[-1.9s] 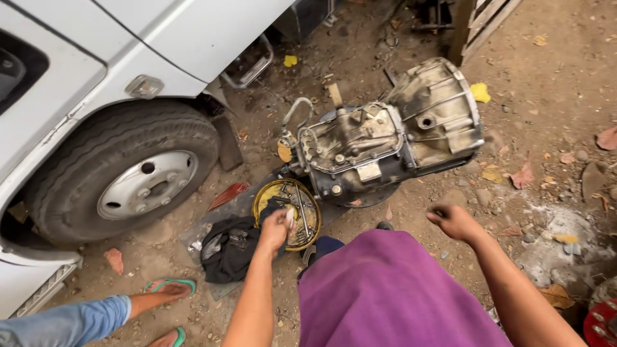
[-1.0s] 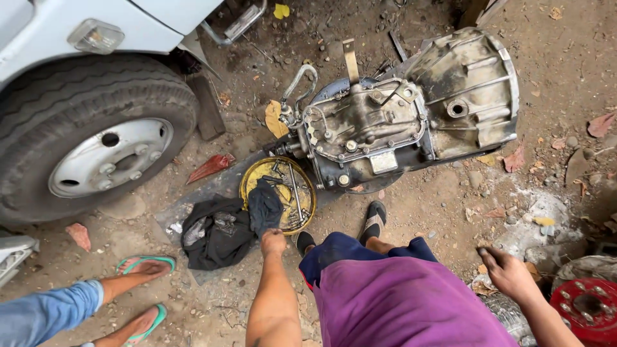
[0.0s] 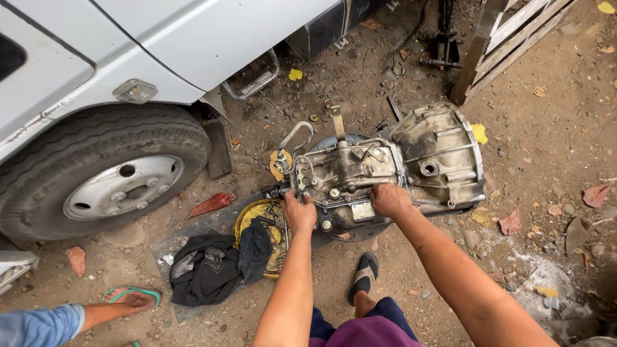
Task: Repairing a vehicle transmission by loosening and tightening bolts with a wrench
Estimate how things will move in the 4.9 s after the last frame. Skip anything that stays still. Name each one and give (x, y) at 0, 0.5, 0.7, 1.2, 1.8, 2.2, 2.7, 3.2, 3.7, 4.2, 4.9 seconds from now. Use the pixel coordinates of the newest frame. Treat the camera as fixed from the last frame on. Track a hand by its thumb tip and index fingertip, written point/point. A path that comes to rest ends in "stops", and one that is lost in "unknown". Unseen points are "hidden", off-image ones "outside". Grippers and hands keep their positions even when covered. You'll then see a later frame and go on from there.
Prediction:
long steel ring wrench: (396, 233) (371, 230) (391, 207) (387, 212) (395, 206) (382, 218) (390, 213) (405, 207) (367, 218) (398, 212) (373, 225)
left hand: (308, 196)/(294, 191) (294, 180)/(291, 185) (294, 180)/(288, 185) (296, 178)/(289, 181) (332, 193)/(331, 183) (338, 188)/(332, 168) (336, 161)/(332, 149) (334, 152)/(331, 147) (338, 151)/(332, 145) stops
right hand: (370, 192)/(380, 198) (371, 190)/(362, 199) (370, 190)/(375, 194) (369, 197)/(376, 206) (375, 197)/(378, 201) (367, 197)/(367, 202) (371, 200)/(369, 202) (371, 198)/(369, 197) (365, 200)/(367, 190) (371, 197)/(363, 192) (368, 197)/(368, 185)

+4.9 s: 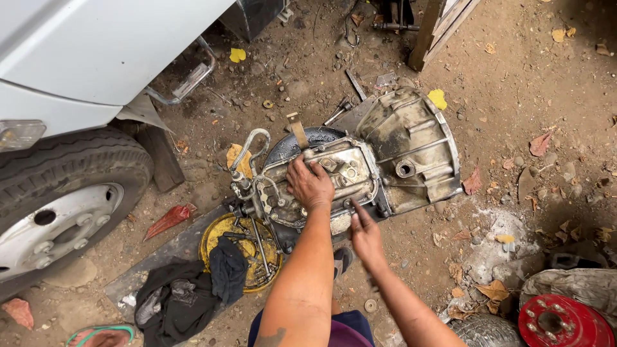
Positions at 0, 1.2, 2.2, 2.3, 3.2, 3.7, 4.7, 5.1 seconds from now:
long steel ring wrench: (363, 246) (388, 221) (365, 248) (362, 248) (381, 228) (381, 219) (374, 232) (352, 240)
left hand: (315, 165)/(304, 157) (316, 166)/(305, 158) (316, 166)/(306, 156) (316, 165)/(306, 156) (317, 166)/(306, 157) (317, 165)/(306, 156) (316, 165)/(306, 156) (326, 223)/(328, 230)
right hand: (354, 215)/(351, 199) (358, 210)/(347, 206) (354, 214)/(353, 199) (354, 213)/(353, 197) (355, 210)/(346, 199) (358, 208)/(346, 200) (361, 207)/(360, 215) (339, 220)/(337, 229)

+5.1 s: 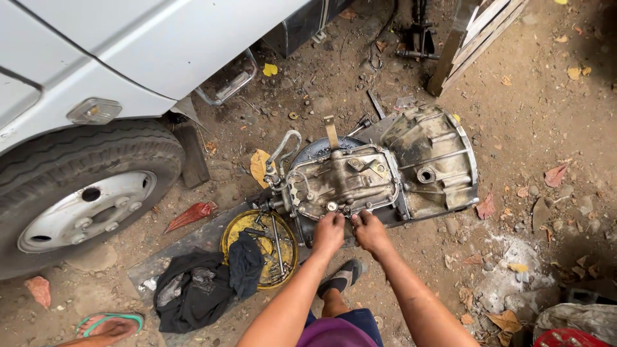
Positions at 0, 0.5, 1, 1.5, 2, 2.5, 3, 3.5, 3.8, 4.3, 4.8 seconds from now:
long steel ring wrench: (366, 236) (361, 251) (324, 233) (326, 245) (335, 241) (325, 247) (306, 232) (357, 257) (303, 230) (356, 258) (318, 237)
left hand: (344, 217)/(345, 225) (344, 216)/(353, 224) (335, 216)/(339, 228) (336, 224)/(336, 229) (342, 219)/(349, 229) (334, 224)/(341, 235) (335, 222)/(330, 228) (334, 222)/(344, 226) (336, 219)/(328, 226) (336, 219)/(346, 226) (332, 215)/(330, 226)
right hand: (355, 216)/(353, 226) (351, 224)/(354, 222) (349, 211)/(359, 189) (347, 209)/(355, 173) (349, 209)/(355, 168) stops

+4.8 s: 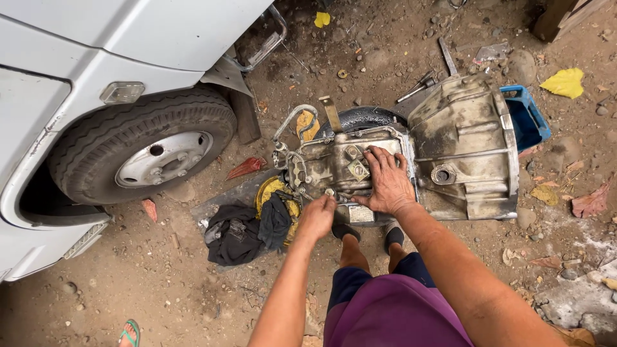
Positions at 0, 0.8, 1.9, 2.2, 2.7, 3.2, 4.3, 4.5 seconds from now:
long steel ring wrench: (314, 220) (308, 216) (315, 219) (340, 245) (306, 215) (343, 246) (363, 245) (320, 223)
left hand: (331, 201)/(333, 209) (344, 201)/(338, 211) (335, 200)/(334, 209) (336, 206)/(346, 215) (337, 203)/(336, 208) (341, 207)/(350, 214) (341, 208)/(353, 212) (340, 210)/(340, 214)

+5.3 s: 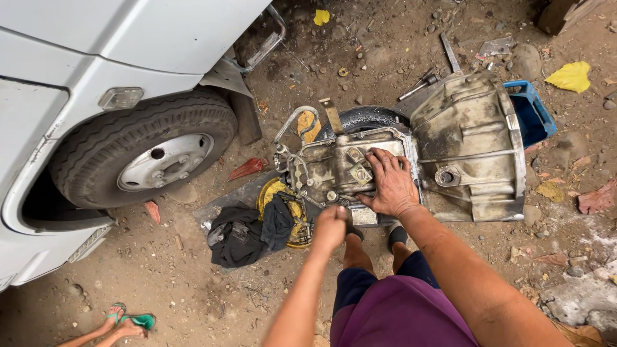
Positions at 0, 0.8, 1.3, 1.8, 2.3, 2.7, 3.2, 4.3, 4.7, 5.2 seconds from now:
long steel ring wrench: (330, 229) (364, 245) (313, 221) (365, 246) (313, 217) (355, 249) (309, 209) (325, 229) (349, 246) (330, 230)
left hand: (343, 210)/(348, 220) (343, 207)/(355, 213) (331, 200)/(334, 209) (344, 209)/(357, 212) (334, 202)/(336, 208) (345, 208)/(356, 215) (335, 201)/(334, 205) (338, 207)/(345, 213) (346, 207)/(355, 215) (338, 216)/(342, 221)

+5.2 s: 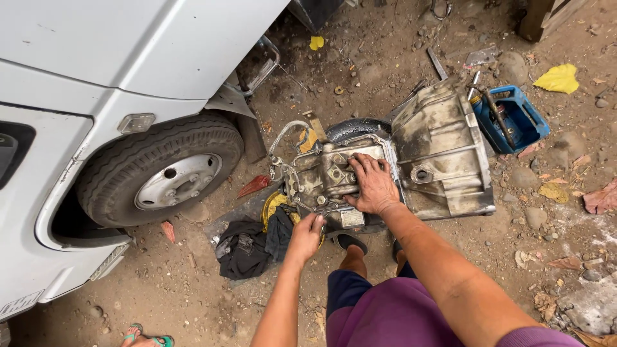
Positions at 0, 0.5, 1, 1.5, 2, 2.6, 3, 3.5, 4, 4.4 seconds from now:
long steel ring wrench: (314, 234) (296, 260) (280, 252) (333, 253) (375, 249) (375, 224) (376, 216) (371, 246) (387, 216) (380, 223)
left hand: (321, 220)/(326, 226) (296, 259)/(295, 263) (275, 245)/(286, 246) (306, 244)/(311, 234) (264, 280)/(266, 279) (268, 296)/(272, 294) (306, 261)/(308, 257) (345, 226)/(344, 213) (305, 257)/(308, 250) (259, 298)/(260, 295)
right hand: (347, 200)/(349, 158) (347, 201)/(353, 160) (324, 245)/(333, 229) (331, 256)/(328, 244) (356, 239)/(374, 229) (349, 219)/(369, 219) (355, 212)/(362, 202) (360, 216)/(360, 203) (363, 211)/(360, 203) (362, 220)/(358, 213)

